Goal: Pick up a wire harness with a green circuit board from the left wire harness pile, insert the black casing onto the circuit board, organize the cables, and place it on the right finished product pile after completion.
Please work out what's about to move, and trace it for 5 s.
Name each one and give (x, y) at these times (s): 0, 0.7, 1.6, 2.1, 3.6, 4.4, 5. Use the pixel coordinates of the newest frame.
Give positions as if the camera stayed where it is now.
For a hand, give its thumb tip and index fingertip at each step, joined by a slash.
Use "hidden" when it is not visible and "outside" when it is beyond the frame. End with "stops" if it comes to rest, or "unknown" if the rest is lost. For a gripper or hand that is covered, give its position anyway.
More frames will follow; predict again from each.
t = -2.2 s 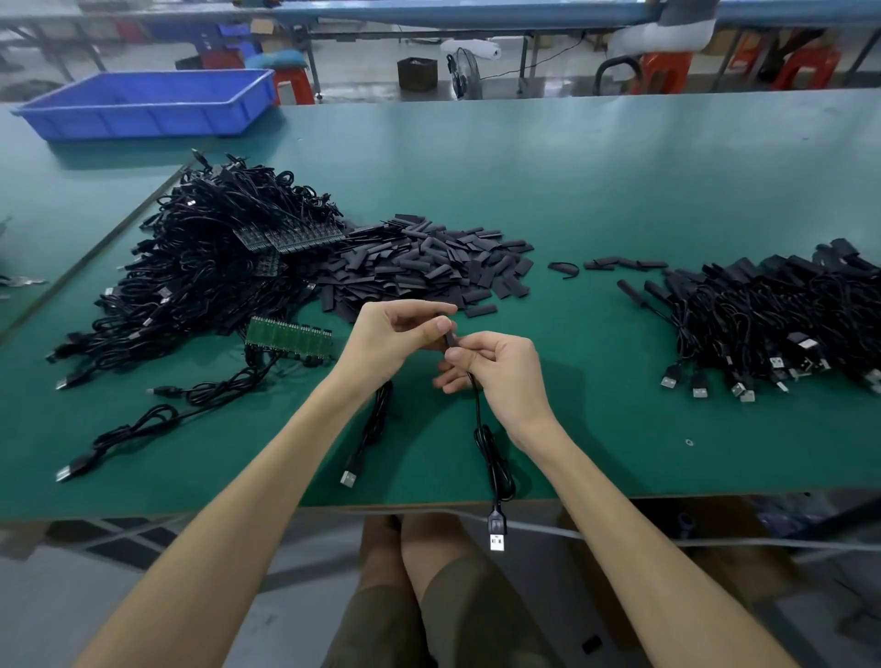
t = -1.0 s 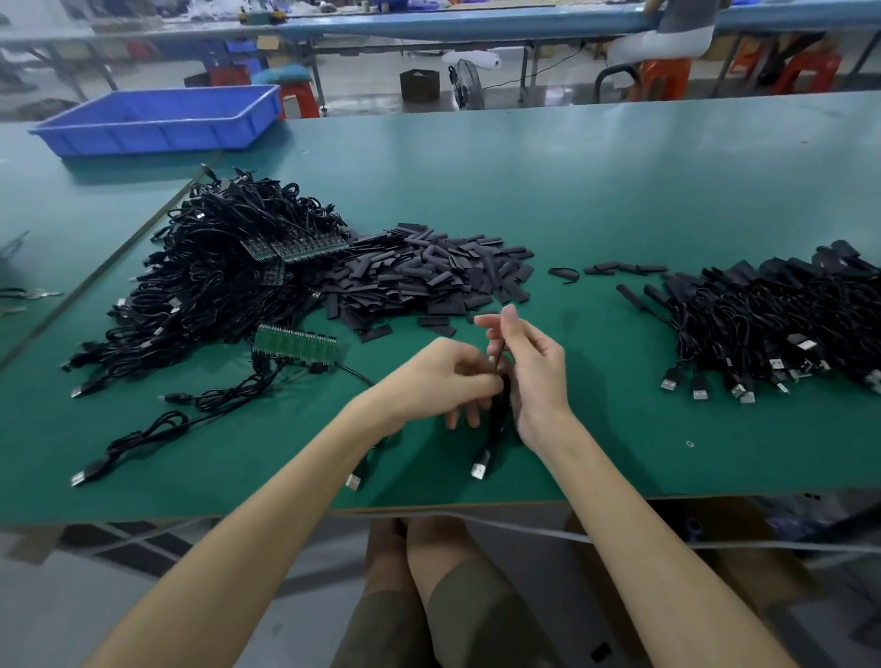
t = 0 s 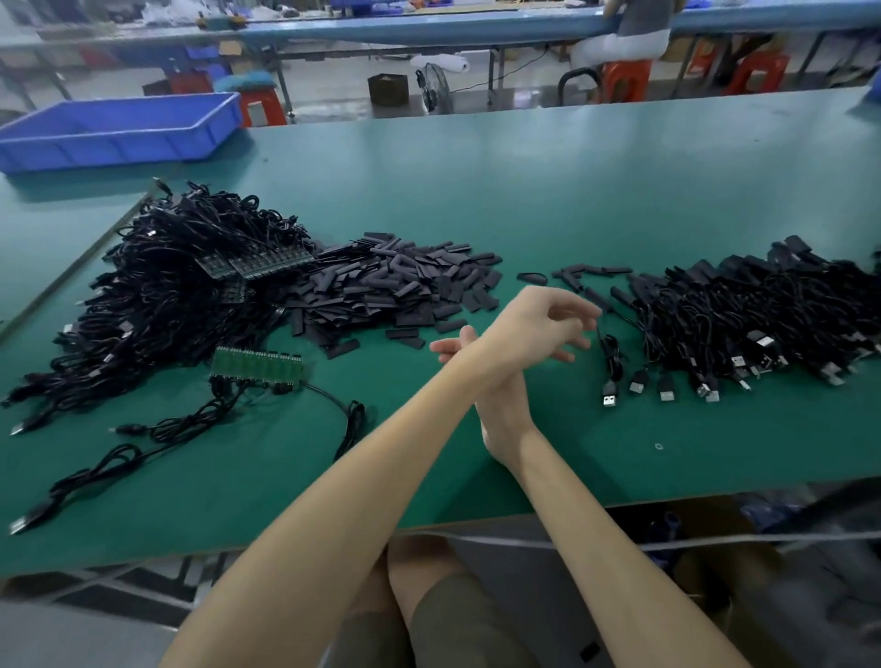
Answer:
black USB cable with small circuit board: (352, 424) (352, 424) (379, 487) (375, 491) (408, 446) (402, 456) (424, 457)
green circuit board panel with cables: (257, 365) (269, 378) (386, 376) (387, 381) (272, 375) stops
left hand: (565, 325)/(586, 321) (300, 357)/(298, 366) (400, 370)/(401, 351) (404, 373)/(404, 361) (405, 339)/(395, 330) (404, 345)/(411, 332) (409, 351)/(415, 335)
right hand: (465, 337)/(438, 348) (448, 337)/(423, 362) (408, 377)/(407, 369) (407, 377)/(414, 382) (448, 349)/(447, 317) (442, 351)/(439, 344) (451, 352)/(441, 347)

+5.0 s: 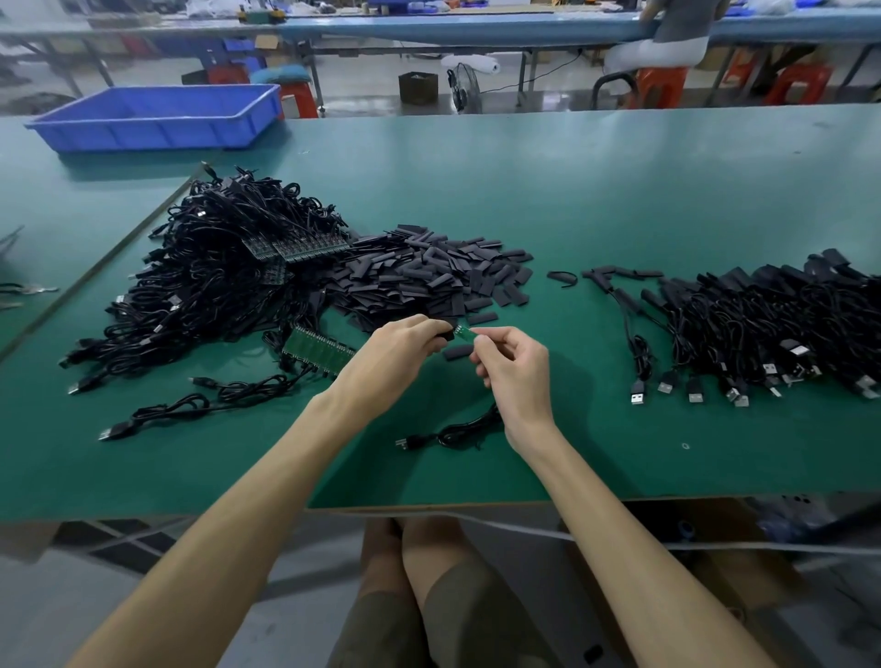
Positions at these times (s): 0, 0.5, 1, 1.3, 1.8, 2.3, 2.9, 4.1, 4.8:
black USB cable with small circuit board: (464, 432) (463, 435) (463, 443) (461, 444) (460, 443) (462, 444) (463, 446) (465, 455) (466, 456)
flat black casing sleeve: (447, 335) (443, 333) (439, 337) (435, 338) (432, 340) (427, 349) (437, 349) (429, 365) (427, 365)
left hand: (441, 339)/(446, 324) (437, 337)/(441, 322) (433, 341)/(438, 325) (429, 343)/(434, 327) (423, 346)/(433, 328) (414, 352)/(427, 339) (430, 355)/(441, 336) (430, 356)/(426, 381) (435, 363)/(429, 384)
right hand: (482, 342)/(473, 337) (474, 343)/(465, 341) (470, 348)/(463, 347) (467, 348)/(460, 347) (461, 350)/(454, 348) (460, 353)/(451, 350) (457, 348)/(463, 344) (443, 353)/(447, 364) (441, 354)/(447, 368)

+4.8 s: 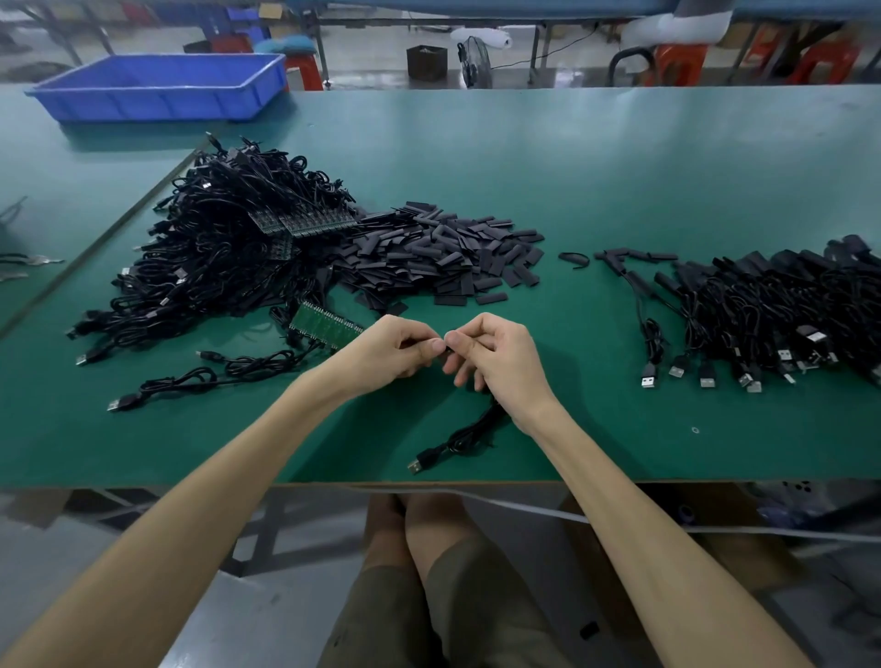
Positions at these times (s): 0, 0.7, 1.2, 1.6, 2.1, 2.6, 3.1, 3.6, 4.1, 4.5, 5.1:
left hand: (443, 343)/(436, 363) (428, 344)/(433, 346) (432, 347)/(441, 348) (422, 341)/(421, 330) (422, 336)/(417, 330) (424, 336)/(419, 333) (429, 335)/(429, 331) (433, 339)/(435, 332) stops
right hand: (449, 333)/(455, 347) (443, 342)/(447, 347) (440, 346)/(452, 347) (450, 343)/(451, 333) (442, 343)/(445, 336) (437, 350)/(438, 338) (442, 346)/(447, 337) (444, 345)/(450, 340) (444, 343)/(450, 337) stops

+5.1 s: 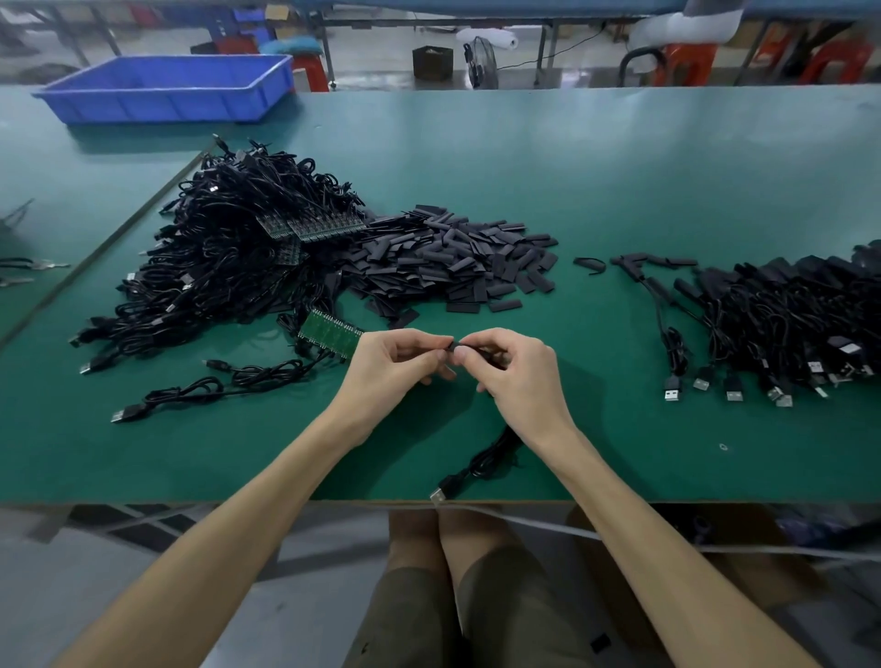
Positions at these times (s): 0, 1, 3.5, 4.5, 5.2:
black USB cable with small circuit board: (493, 456) (492, 452) (681, 349) stops
green circuit board panel with cables: (332, 335) (332, 335) (332, 335) (439, 350) (440, 347)
flat black casing sleeve: (453, 347) (436, 345) (614, 284) stops
left hand: (443, 354)/(452, 343) (419, 327)/(420, 339) (529, 299)/(544, 291) (443, 346)/(444, 340) (445, 347)/(436, 347)

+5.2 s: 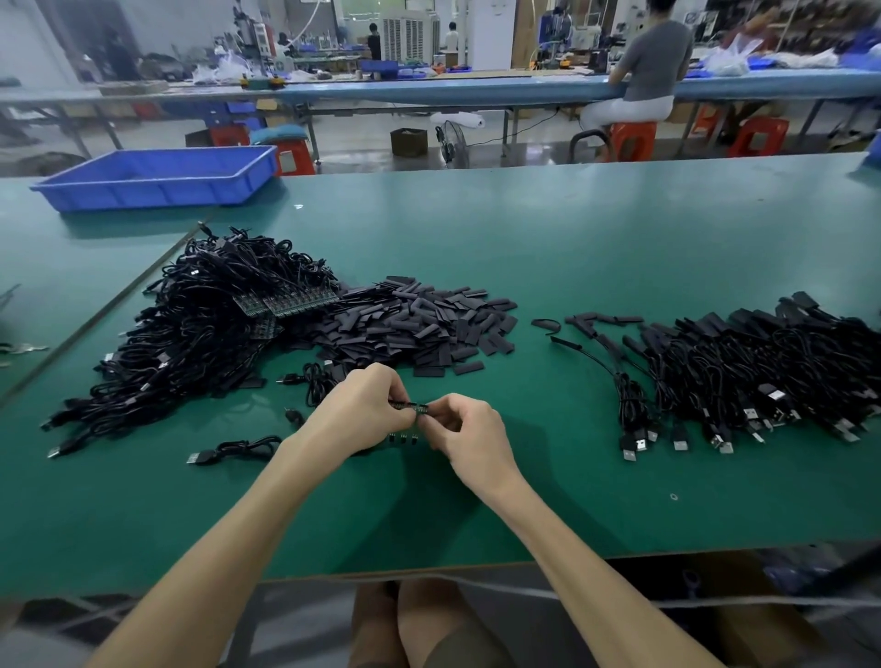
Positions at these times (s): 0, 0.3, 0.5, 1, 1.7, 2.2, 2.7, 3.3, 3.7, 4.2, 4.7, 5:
black USB cable with small circuit board: hidden hidden hidden (355, 441) (423, 451) (435, 465) (431, 468) (427, 472) (427, 472) (428, 472) (427, 478) (424, 483)
green circuit board panel with cables: (403, 413) (405, 413) (407, 413) (376, 395) (318, 381) (332, 386) stops
flat black casing sleeve: hidden hidden hidden hidden hidden hidden (418, 390) (418, 403) (412, 394) (413, 397) (404, 399) (407, 406)
left hand: (413, 411)/(404, 411) (415, 407)/(405, 405) (415, 405)/(404, 404) (386, 409)/(384, 389) (392, 391)/(399, 375) (405, 389)/(400, 390) (421, 394)/(423, 392) (430, 415)/(435, 423) (410, 401)/(418, 408) (397, 405)/(413, 407) (385, 408)/(409, 402) (398, 407)/(412, 404)
right hand: (415, 415)/(422, 419) (418, 411)/(426, 420) (419, 413)/(426, 419) (432, 402)/(431, 408) (470, 377)/(458, 385) (462, 379)/(447, 386) (451, 387)/(442, 388) (438, 398)/(440, 395) (454, 392)/(438, 386) (445, 394)/(445, 391) (435, 405)/(439, 404) (431, 405)/(434, 405)

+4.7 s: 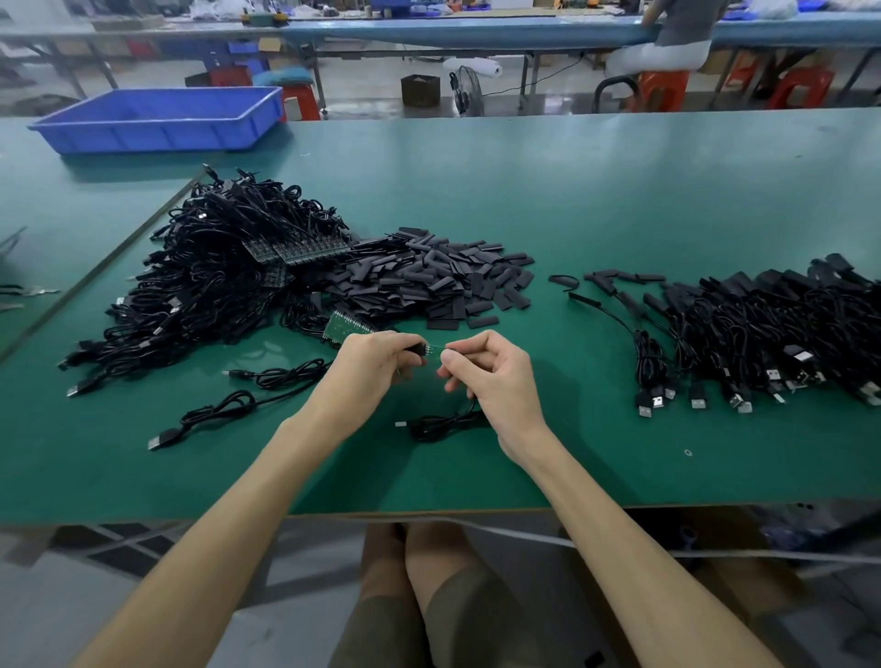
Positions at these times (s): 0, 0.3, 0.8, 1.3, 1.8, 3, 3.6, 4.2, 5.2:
black USB cable with small circuit board: (439, 427) (436, 432) (433, 437) (432, 439) (432, 439) (432, 450) (434, 454) (447, 455) (450, 455)
flat black casing sleeve: (417, 350) (419, 356) (417, 353) (416, 357) (421, 359) (421, 370) (413, 374) (413, 387) (416, 387)
left hand: (397, 358)/(422, 353) (411, 357)/(425, 354) (396, 356)/(418, 354) (405, 361)/(418, 358) (416, 363)/(426, 355) (408, 375)/(424, 380) (402, 376)/(418, 385) (408, 390)/(414, 407) (409, 387)/(420, 389)
right hand: (449, 356)/(452, 355) (444, 355)/(448, 356) (444, 353)/(442, 360) (441, 356)/(443, 364) (442, 356)/(443, 362) (433, 367)/(440, 373) (423, 387)/(425, 380) (418, 393)/(423, 388) (420, 382)/(430, 371)

